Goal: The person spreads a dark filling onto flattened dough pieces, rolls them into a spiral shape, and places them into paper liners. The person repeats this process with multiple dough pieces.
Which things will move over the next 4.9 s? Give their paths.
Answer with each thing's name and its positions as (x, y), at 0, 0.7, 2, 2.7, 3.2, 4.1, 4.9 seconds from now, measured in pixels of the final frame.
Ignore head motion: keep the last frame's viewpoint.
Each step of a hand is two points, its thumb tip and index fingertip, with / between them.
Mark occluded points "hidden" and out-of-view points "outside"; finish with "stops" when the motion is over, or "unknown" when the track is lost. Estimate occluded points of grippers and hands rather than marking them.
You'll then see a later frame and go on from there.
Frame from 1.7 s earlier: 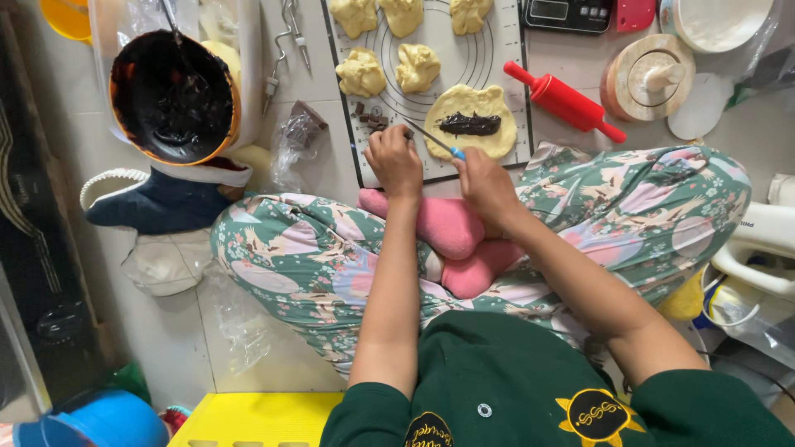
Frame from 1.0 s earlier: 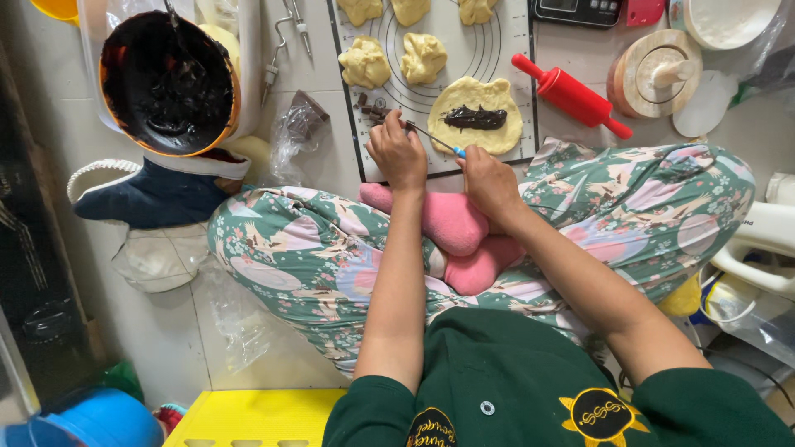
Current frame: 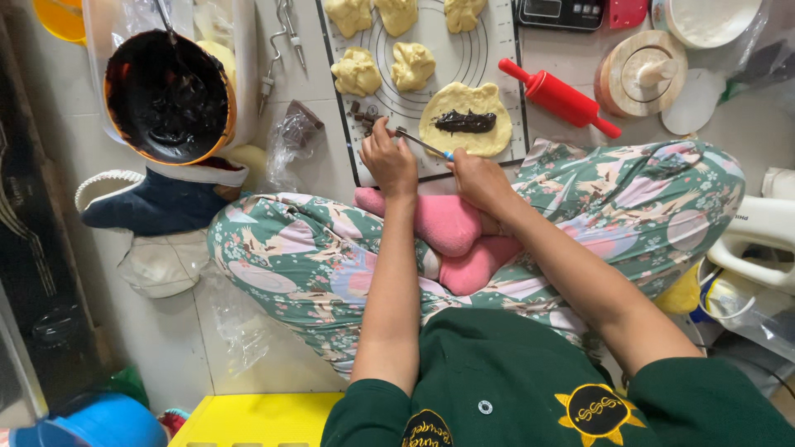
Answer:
knife with blue patterned handle: (441, 151) (522, 84) (468, 108) (471, 105) (554, 68) (435, 151) (431, 158)
small chocolate piece: (399, 132) (417, 124) (457, 116) (456, 118) hidden hidden hidden
left hand: (401, 143)/(387, 121) (414, 129)/(420, 124) (453, 125)/(453, 115) (439, 135)/(452, 124) (403, 122)/(394, 103) (386, 153)/(378, 140) (390, 148)/(387, 140)
right hand: (448, 164)/(459, 166) (508, 102)/(516, 97) (465, 116)/(466, 114) (468, 118)/(474, 108) (542, 74)/(540, 67) (437, 160)/(449, 160) (433, 169)/(447, 171)

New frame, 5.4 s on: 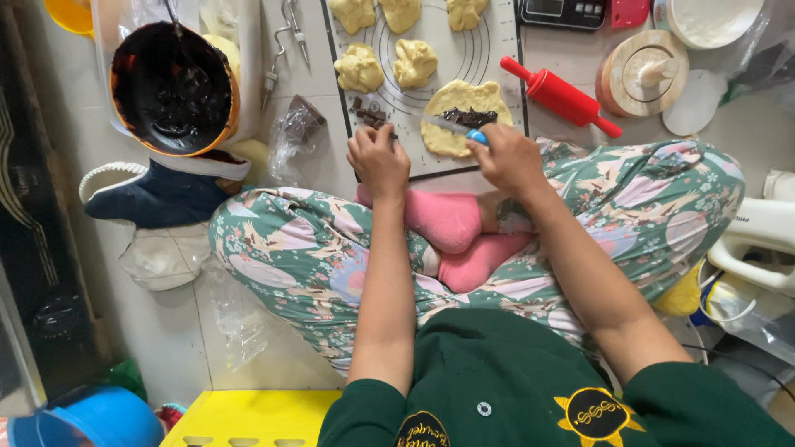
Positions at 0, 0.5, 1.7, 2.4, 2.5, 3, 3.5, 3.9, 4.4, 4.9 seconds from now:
knife with blue patterned handle: (467, 132) (553, 72) (556, 55) stops
dough piece with chocolate filling: (466, 117) (466, 117) (466, 120) (473, 121) (472, 122) (474, 127) stops
left hand: (390, 147)/(390, 133) (403, 128)/(406, 125) (417, 128)/(420, 109) (439, 97)/(452, 89) (438, 97)/(450, 91) (453, 100)/(453, 104) (446, 127)/(451, 130) (445, 136)/(449, 136) (439, 136)/(438, 124) (454, 147)/(473, 135)
right hand: (467, 141)/(481, 140) (560, 99)/(568, 75) (491, 108)/(501, 98) (500, 90)/(495, 83) (496, 90)/(496, 88) (512, 100)/(502, 96) (512, 130)/(508, 126) (509, 136)/(506, 132) (506, 132)/(516, 121) (495, 142)/(491, 140)

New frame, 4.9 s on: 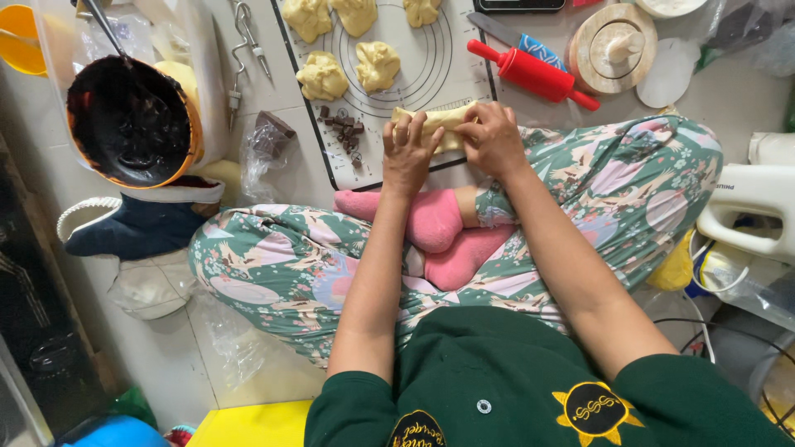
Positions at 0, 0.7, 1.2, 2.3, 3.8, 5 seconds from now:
dough piece with chocolate filling: (442, 125) (440, 126) (446, 127) (434, 139) (444, 148) (438, 160)
left hand: (425, 144)/(440, 132) (423, 149)/(433, 143) (420, 129)/(423, 111) (421, 139)/(428, 139) (421, 158)/(428, 134) (392, 174)/(400, 163)
right hand: (464, 136)/(460, 134) (467, 139)/(460, 139) (466, 129)/(462, 111) (447, 137)/(441, 132) (460, 163)/(453, 138) (476, 176)/(467, 155)

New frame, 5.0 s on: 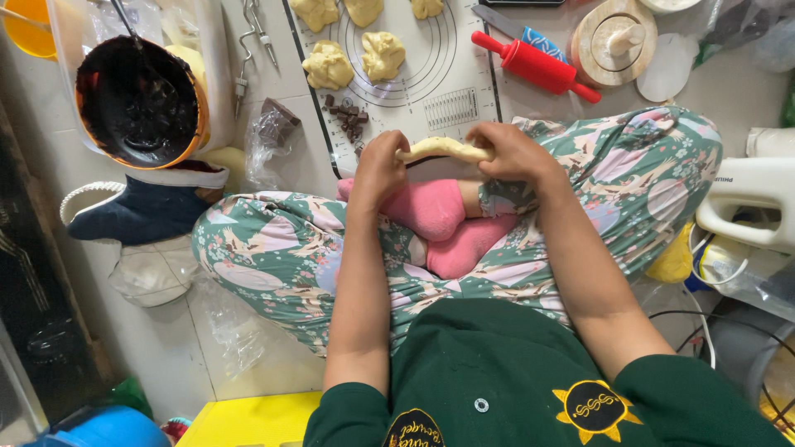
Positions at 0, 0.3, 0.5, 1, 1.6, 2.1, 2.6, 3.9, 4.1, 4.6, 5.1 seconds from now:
dough piece with chocolate filling: (443, 148) (448, 150) (448, 141) (440, 120) (436, 122) (446, 120) (446, 121) (442, 116) (448, 117) (451, 113) (448, 119)
left hand: (397, 162)/(405, 151) (399, 167)/(409, 153) (394, 148)/(407, 135) (397, 128)/(397, 77) (427, 109)/(406, 94) (423, 111)/(394, 82) (425, 106)/(405, 88) (417, 112)/(412, 86) (439, 123)/(438, 95) (451, 138)/(435, 84) (442, 141)/(437, 86)
right hand: (480, 164)/(472, 143) (490, 165)/(476, 147) (490, 151)/(475, 131) (463, 114)/(467, 109) (440, 119)/(442, 117) (500, 124)/(493, 97) (468, 101)/(485, 106) (450, 107)/(450, 98) (457, 110)/(461, 99) (464, 90)/(467, 78) (456, 110)/(449, 100)

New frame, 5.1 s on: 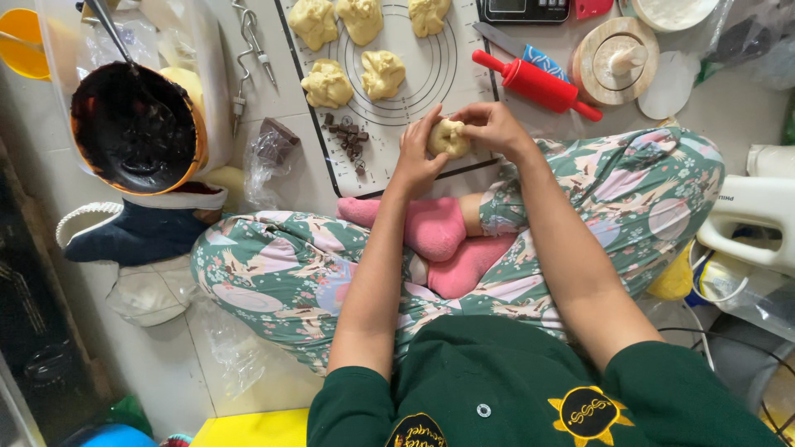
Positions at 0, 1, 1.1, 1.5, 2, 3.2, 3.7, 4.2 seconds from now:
left hand: (444, 160)/(439, 105) (459, 151)/(449, 97) (453, 141)/(450, 112) (445, 139)/(434, 150) (429, 153)/(429, 144) (441, 156)/(377, 134) (183, 181)/(174, 203) (107, 233)/(88, 228)
right hand: (458, 130)/(451, 119) (464, 105)/(464, 103) (468, 103)/(467, 99) (460, 107)/(474, 118) (465, 122)/(471, 118) (441, 150)/(479, 101) (376, 172)/(379, 170) (244, 217)/(245, 216)

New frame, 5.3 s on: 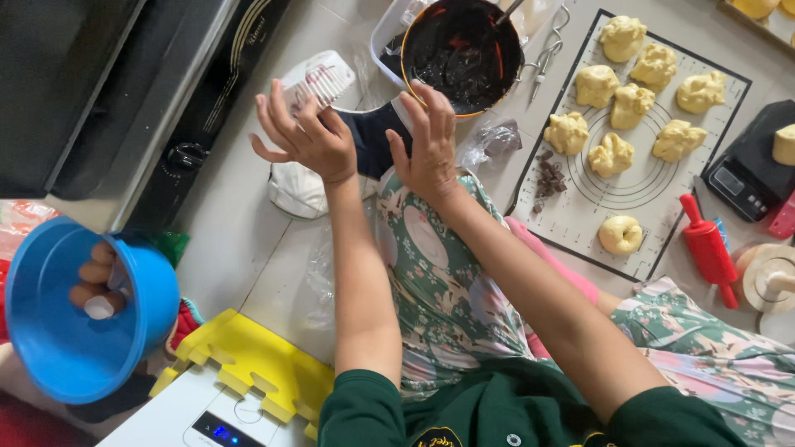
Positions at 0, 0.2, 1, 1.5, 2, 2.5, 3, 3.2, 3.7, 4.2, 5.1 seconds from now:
stack of white paper liners: (317, 84) (434, 134) (624, 270) (626, 273) (550, 205) (490, 146) (502, 144) stops
single white paper liner: hidden hidden hidden hidden (726, 265) (712, 232) (610, 225) (575, 199) (577, 211) (585, 205) (613, 229)
left hand: (308, 105)/(315, 102) (403, 140)/(395, 127) (614, 251)/(644, 257) (628, 272)/(639, 271) (544, 194)/(537, 192) (492, 175)/(501, 180) (592, 224)/(587, 189) (553, 211)/(544, 182) (554, 216)/(553, 191) (561, 208)/(562, 179) (584, 233)/(596, 208)
right hand: (392, 130)/(403, 97) (455, 162)/(483, 128) (634, 280)/(638, 266) (645, 276)/(643, 270) (738, 282)/(742, 280) (704, 262)/(710, 262) (703, 254)/(708, 235) (644, 238)/(652, 220) (629, 242)/(636, 226) (645, 261)/(649, 250) (636, 235)/(633, 228)

